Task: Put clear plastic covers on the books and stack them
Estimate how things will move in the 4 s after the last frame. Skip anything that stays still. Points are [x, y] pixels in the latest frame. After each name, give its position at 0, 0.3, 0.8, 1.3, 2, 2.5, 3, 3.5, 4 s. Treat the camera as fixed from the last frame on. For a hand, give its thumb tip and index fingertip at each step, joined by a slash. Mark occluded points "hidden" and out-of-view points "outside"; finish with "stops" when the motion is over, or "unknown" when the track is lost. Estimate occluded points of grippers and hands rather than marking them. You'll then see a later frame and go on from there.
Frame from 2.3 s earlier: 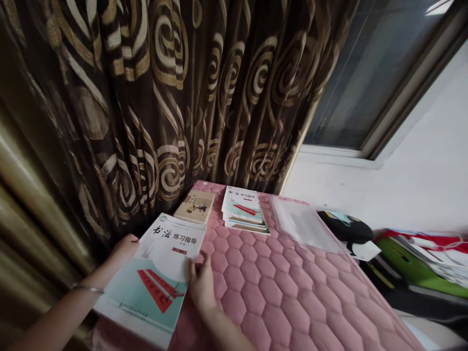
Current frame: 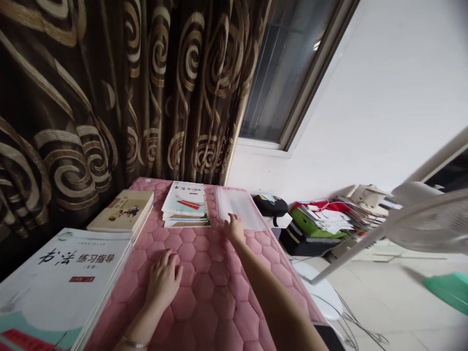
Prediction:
clear plastic book cover: [238, 209] [238, 209] [227, 248] [218, 294] [217, 289] [207, 289] [203, 292] [205, 297] [204, 298]
left hand: [177, 265]/[178, 257] [176, 266]/[178, 258] [174, 261]/[177, 255] [184, 272]/[180, 258] [185, 271]/[183, 259] [188, 271]/[181, 284] [175, 266]/[170, 277] [143, 268]/[142, 277] [148, 272]/[143, 270]
right hand: [228, 221]/[227, 213] [229, 219]/[225, 219] [215, 277]/[203, 269] [208, 301]/[204, 299] [242, 255]/[236, 262] [205, 283]/[200, 275] [239, 270]/[241, 272] [266, 271]/[268, 280] [265, 269]/[265, 278]

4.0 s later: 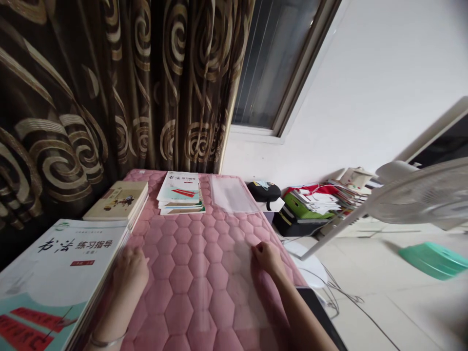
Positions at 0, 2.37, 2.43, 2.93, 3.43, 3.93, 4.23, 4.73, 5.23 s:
clear plastic book cover: [199, 272] [171, 264] stops
white and teal calligraphy book: [181, 188] [176, 203] [178, 210] [184, 235] [192, 231] [235, 263] [235, 266] stops
left hand: [146, 255]/[142, 254] [166, 249]/[169, 243] [161, 245]/[165, 241] [166, 252]/[164, 246] [172, 250]/[170, 242] [209, 294]/[207, 288] [202, 293]/[204, 266] [204, 294]/[205, 267] [205, 296]/[205, 268]
right hand: [255, 246]/[256, 254] [189, 223]/[185, 225] [194, 235]/[188, 237] unknown

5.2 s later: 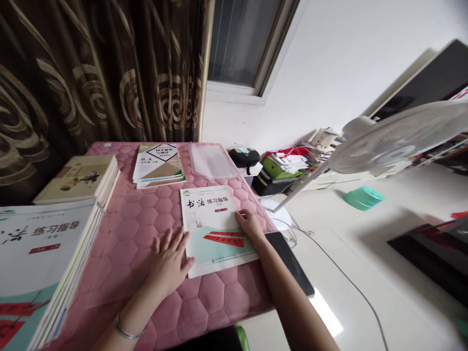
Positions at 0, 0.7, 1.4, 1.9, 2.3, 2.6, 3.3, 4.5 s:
left hand: [189, 255]/[188, 232] [190, 258]/[188, 233] [189, 258]/[188, 233] [189, 258]/[188, 233] [187, 258]/[187, 234] [187, 257]/[186, 234] [187, 257]/[187, 233] [175, 249]/[173, 228]

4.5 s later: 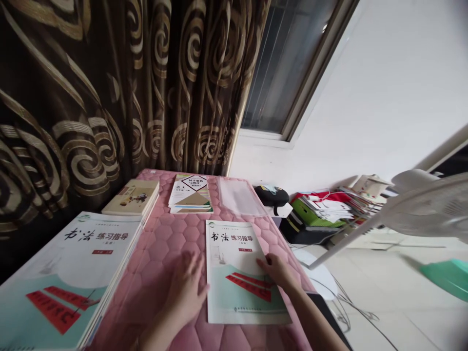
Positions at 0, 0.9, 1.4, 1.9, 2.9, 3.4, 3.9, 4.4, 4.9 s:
clear plastic book cover: [172, 261] [197, 243] [212, 216] [206, 234] stops
white and teal calligraphy book: [240, 268] [227, 298] [218, 295] [210, 292] stops
left hand: [199, 280]/[199, 256] [171, 208]/[173, 209] [200, 193]/[204, 194] [210, 246]/[214, 238] [196, 275]/[193, 251] [182, 350]/[194, 296] outside/[193, 299] [181, 347]/[193, 302] [185, 313]/[188, 322]
right hand: [259, 258]/[264, 264] [258, 316]/[254, 310] unknown

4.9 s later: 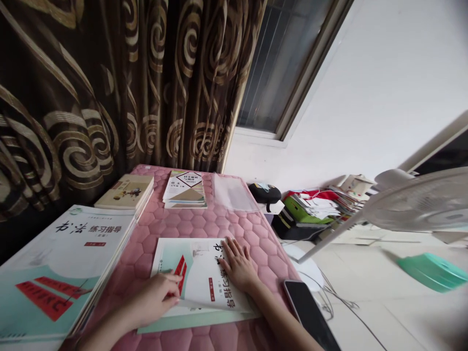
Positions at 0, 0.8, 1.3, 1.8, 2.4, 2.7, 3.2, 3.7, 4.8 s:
clear plastic book cover: [197, 228] [197, 228] [197, 228] [202, 222] [199, 222] [197, 221] [199, 221] [196, 220] [199, 213]
white and teal calligraphy book: [201, 279] [196, 281] [201, 274] [202, 269] [203, 273] [202, 271] [202, 268] [198, 267] [200, 264]
left hand: [178, 300]/[180, 308] [171, 262]/[166, 252] [168, 232]/[163, 233] [173, 213]/[169, 211] [161, 236]/[165, 215] [167, 231]/[166, 213] [174, 237]/[176, 218] [171, 231]/[168, 217] [173, 226]/[168, 221]
right hand: [220, 258]/[223, 241] [213, 266]/[213, 276] [178, 257]/[174, 239] [181, 257]/[174, 238] [178, 260]/[172, 241] [177, 261]/[170, 241] [178, 257]/[171, 242] [209, 239]/[210, 225] [237, 225]/[236, 229]

